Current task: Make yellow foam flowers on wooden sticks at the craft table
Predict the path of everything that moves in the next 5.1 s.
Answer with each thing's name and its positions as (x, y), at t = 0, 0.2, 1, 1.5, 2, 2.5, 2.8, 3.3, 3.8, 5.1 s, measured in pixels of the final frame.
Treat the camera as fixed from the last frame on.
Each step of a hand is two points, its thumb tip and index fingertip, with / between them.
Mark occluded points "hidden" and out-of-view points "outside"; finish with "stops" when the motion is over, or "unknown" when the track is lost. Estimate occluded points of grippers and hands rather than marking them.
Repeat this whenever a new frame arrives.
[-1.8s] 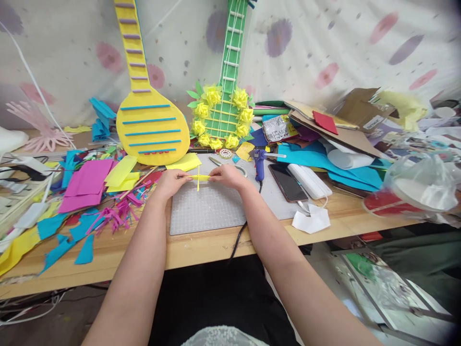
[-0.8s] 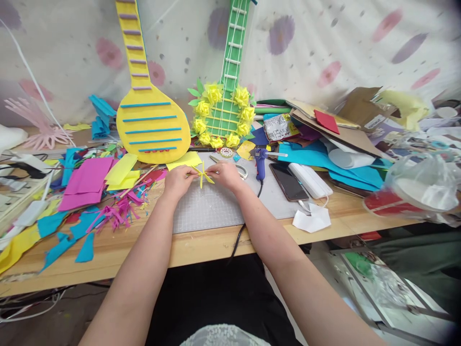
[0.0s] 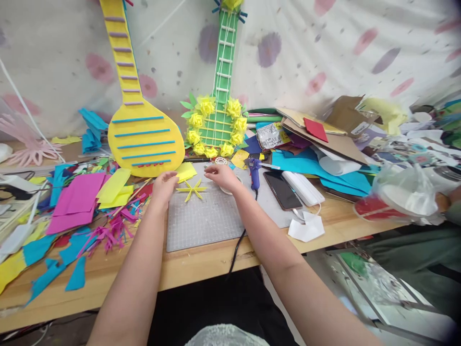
short thin wooden stick: hidden hidden hidden hidden hidden (201, 163) (201, 188) stops
left hand: (179, 179)/(180, 174) (173, 173)/(174, 166) (166, 169)/(168, 162) (167, 167)/(169, 164) (170, 172)/(168, 170) (173, 172)/(172, 175) (193, 194)/(185, 192) (195, 195)/(191, 184) (194, 192)/(197, 188) (159, 178)/(164, 188)
right hand: (205, 175)/(203, 172) (199, 166)/(195, 163) (195, 167)/(193, 163) (204, 164)/(202, 163) (190, 162)/(187, 161) (206, 169)/(204, 169) (204, 187)/(203, 189) (204, 193)/(197, 191) (202, 192)/(199, 190) (199, 191)/(199, 191)

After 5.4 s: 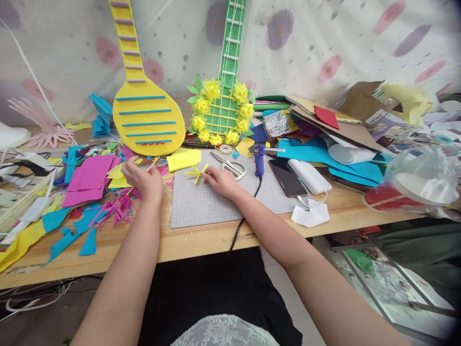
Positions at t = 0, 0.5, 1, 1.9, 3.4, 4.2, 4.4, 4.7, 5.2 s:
left hand: (155, 165)/(143, 159) (204, 182)/(196, 169) (204, 182)/(203, 171) (199, 180)/(202, 175) (200, 175)/(203, 170) (199, 171)/(202, 163) (199, 172)/(202, 163) (200, 173)/(204, 164) (199, 176)/(203, 173)

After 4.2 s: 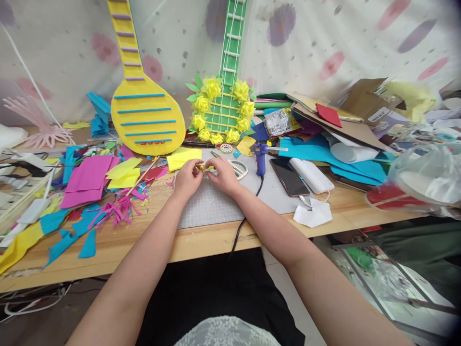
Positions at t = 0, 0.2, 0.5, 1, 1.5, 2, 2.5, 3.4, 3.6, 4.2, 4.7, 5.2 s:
left hand: (200, 171)/(203, 163) (199, 171)/(203, 163) (200, 173)/(204, 164) (199, 176)/(204, 173) (203, 177)/(204, 176) (204, 177)/(204, 176) (205, 176)/(203, 174) (204, 175)/(204, 174) (204, 175)/(203, 172) (205, 174)/(203, 174) (202, 173)/(200, 172) (203, 173)/(200, 171)

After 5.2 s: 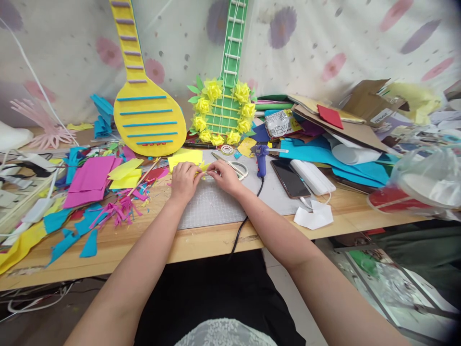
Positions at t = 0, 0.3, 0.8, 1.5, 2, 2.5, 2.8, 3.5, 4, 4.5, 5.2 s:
yellow foam star-shaped flower: (202, 168) (201, 172) (200, 168) (209, 169) (206, 164) (204, 167) (205, 166) (206, 164) (207, 163) (207, 162) (208, 157)
short thin wooden stick: (208, 173) (209, 173) (208, 173) (217, 180) (208, 169) (202, 172) (202, 173) (203, 176) (202, 173) (201, 172) (204, 170)
left hand: (204, 174)/(201, 172) (203, 176)/(201, 174) (199, 171)/(199, 171) (208, 173)/(209, 173) (202, 171)/(205, 165) (198, 167)/(191, 165) (207, 173)/(200, 165) (205, 171)/(203, 172) (205, 173)/(201, 171) (202, 177)/(202, 172) (203, 166)/(207, 168)
right hand: (209, 172)/(208, 172) (208, 173)/(207, 174) (204, 175)/(206, 174) (208, 167)/(214, 162) (207, 169)/(213, 161) (208, 165)/(215, 159) (218, 164)/(217, 161) (211, 167)/(209, 167) (209, 169)/(209, 170) (203, 171)/(210, 173) (204, 167)/(210, 173)

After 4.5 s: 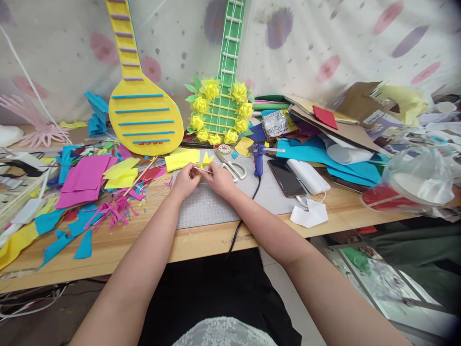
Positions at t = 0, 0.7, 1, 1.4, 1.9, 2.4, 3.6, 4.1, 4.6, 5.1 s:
short thin wooden stick: (198, 171) (201, 169) (200, 170) (200, 172) (204, 177) (204, 178) (197, 172) (198, 172) (197, 172) (204, 172)
left hand: (199, 177)/(200, 171) (201, 165)/(204, 168) (199, 164)/(200, 166) (195, 162)/(195, 166) (200, 163)/(200, 167) (201, 162)/(198, 167) (198, 158)/(195, 163) (199, 157)/(196, 165) (197, 155)/(193, 166) (201, 157)/(197, 166)
right hand: (200, 170)/(207, 173) (202, 166)/(208, 173) (198, 170)/(203, 174) (198, 170)/(207, 157) (205, 161)/(210, 160) (205, 161)/(210, 158) (196, 168)/(208, 163) (196, 169)/(208, 164) (197, 168)/(208, 162) (200, 165)/(213, 160)

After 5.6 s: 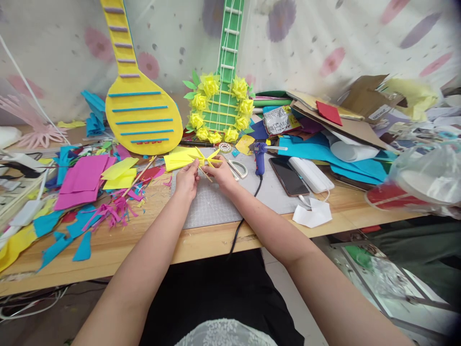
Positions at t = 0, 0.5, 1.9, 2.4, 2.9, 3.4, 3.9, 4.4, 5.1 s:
yellow foam star-shaped flower: (206, 159) (202, 161) (207, 163) (209, 169) (209, 170) (209, 164) (210, 159) stops
short thin wooden stick: (206, 175) (198, 173) (198, 169) (200, 175) (201, 175) (200, 170) (205, 169) stops
left hand: (200, 156)/(197, 166) (197, 154)/(193, 169) (195, 167)/(197, 170) (200, 174)/(199, 175) (201, 174)/(199, 175) (199, 168)/(200, 170) (205, 164)/(205, 166) (202, 164)/(202, 164) (207, 162)/(205, 163)
right hand: (200, 166)/(212, 160) (197, 170)/(207, 162) (205, 172)/(215, 158) (210, 178)/(214, 160) (210, 177)/(214, 160) (209, 173)/(216, 160) (205, 166)/(218, 158) (204, 162)/(217, 153) (209, 158)/(221, 148)

